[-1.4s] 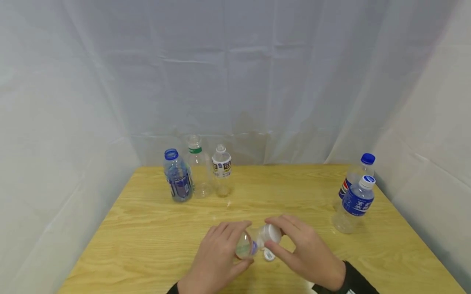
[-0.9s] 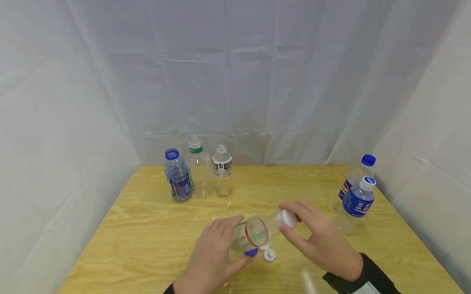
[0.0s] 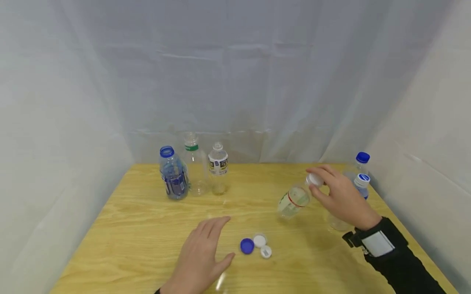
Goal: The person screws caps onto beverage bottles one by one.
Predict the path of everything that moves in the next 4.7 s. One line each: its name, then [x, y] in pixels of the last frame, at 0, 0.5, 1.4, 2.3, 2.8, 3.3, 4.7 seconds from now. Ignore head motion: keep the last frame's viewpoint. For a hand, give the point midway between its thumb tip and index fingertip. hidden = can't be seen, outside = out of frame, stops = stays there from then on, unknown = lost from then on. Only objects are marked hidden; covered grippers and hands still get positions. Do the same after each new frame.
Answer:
white-capped clear bottle with pale green, red-edged label: [295, 200] [315, 196] [323, 196] [327, 193] stops
left hand: [226, 233] [226, 233] [225, 237] [223, 237] [224, 238] [225, 239] [218, 192]
right hand: [300, 178] [310, 171] [322, 173] [303, 178] [278, 195] [264, 213] [253, 243]

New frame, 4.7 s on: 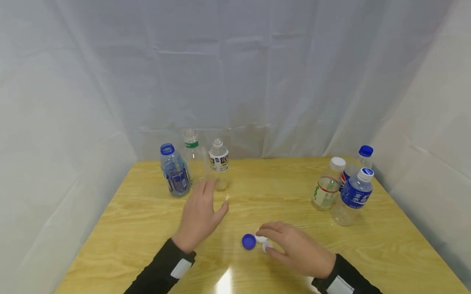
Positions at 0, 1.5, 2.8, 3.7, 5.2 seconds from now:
clear bottle with white and black label: [219, 165] [222, 163] [226, 168] [226, 175] [226, 199]
left hand: [218, 189] [216, 153] [223, 158] [224, 164] [224, 188]
right hand: [254, 238] [261, 245] [260, 244] [259, 244] [260, 249]

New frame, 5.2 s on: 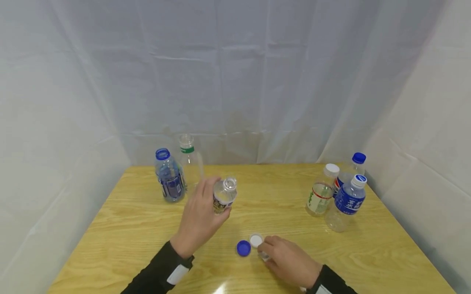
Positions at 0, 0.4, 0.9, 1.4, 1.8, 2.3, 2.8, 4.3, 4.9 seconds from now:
clear bottle with white and black label: [222, 204] [223, 211] [224, 217] [229, 221] [233, 227] [237, 231] [238, 235] [238, 239] [240, 239]
small white bottle cap: [263, 254] [265, 255] [265, 255] [269, 241] [271, 230] [271, 222] [268, 223] [268, 228] [270, 228]
left hand: [220, 193] [222, 199] [224, 205] [229, 211] [234, 217] [240, 223] [245, 227] [246, 231] [246, 232]
right hand: [255, 255] [255, 256] [255, 255] [257, 241] [262, 232] [261, 222] [259, 221] [259, 230] [260, 228]

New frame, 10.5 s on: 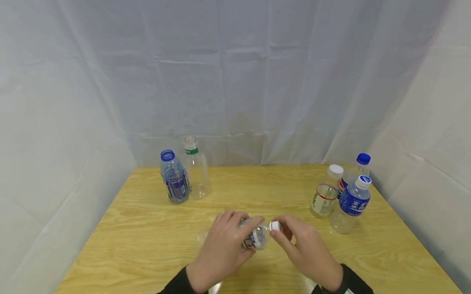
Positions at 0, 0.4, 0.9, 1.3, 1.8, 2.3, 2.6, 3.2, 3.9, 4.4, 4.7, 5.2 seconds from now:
clear bottle with white and black label: [246, 239] [246, 243] [247, 243] [247, 242] [248, 241] [247, 242] [249, 244] [249, 242] [250, 245] [250, 242] [252, 242] [266, 236]
small white bottle cap: [275, 227] [276, 234] [276, 232] [276, 229] [278, 227] [277, 232] [279, 231] [279, 228] [279, 231] [279, 230] [281, 229] [294, 219]
right hand: [264, 224] [265, 232] [265, 230] [266, 227] [267, 227] [265, 228] [267, 229] [267, 226] [269, 229] [268, 227] [268, 225] [279, 216]

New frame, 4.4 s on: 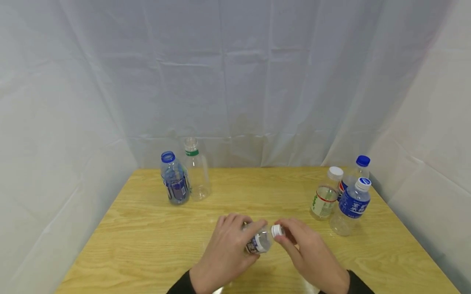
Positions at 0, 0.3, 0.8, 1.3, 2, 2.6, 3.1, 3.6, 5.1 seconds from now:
clear bottle with white and black label: [249, 243] [252, 243] [266, 238] [296, 223] [330, 212] stops
small white bottle cap: [278, 231] [281, 230] [294, 220] [318, 203] [345, 190] [342, 187] stops
left hand: [258, 236] [259, 236] [262, 232] [256, 231] [246, 232] [242, 232] [239, 232] [239, 233] [233, 227]
right hand: [268, 228] [268, 226] [279, 217] [303, 201] [330, 186] [328, 183] [327, 183] [324, 185] [258, 231]

